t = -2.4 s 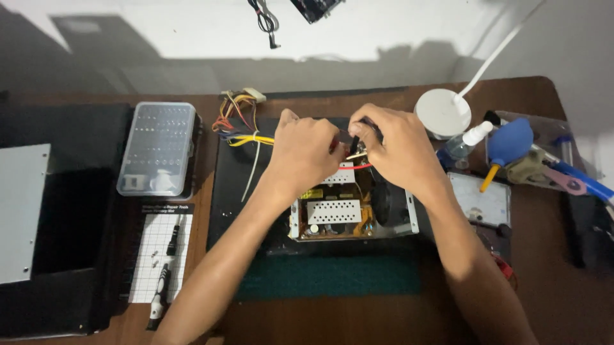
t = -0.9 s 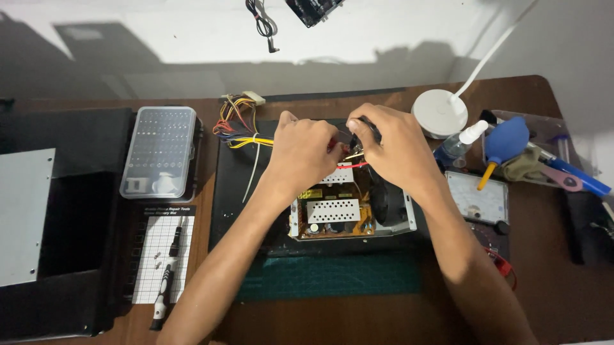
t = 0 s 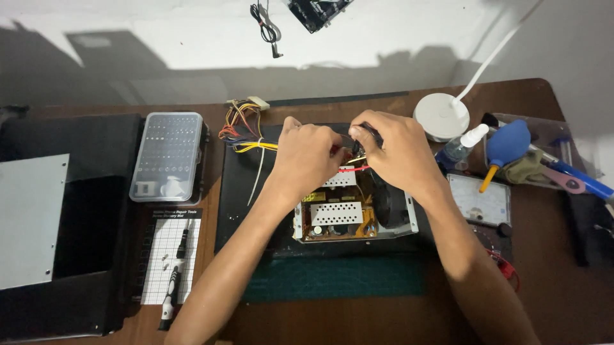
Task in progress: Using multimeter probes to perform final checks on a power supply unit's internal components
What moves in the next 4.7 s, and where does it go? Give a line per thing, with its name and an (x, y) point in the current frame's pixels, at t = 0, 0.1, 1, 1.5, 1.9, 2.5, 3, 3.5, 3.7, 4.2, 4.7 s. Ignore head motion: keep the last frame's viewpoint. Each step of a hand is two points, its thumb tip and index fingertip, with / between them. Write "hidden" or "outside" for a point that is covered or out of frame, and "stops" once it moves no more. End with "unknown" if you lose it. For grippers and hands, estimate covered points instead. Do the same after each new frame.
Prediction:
right hand: (354, 126)/(351, 135) (354, 127)/(350, 133) (352, 121)/(352, 121) (351, 126)/(350, 125) stops

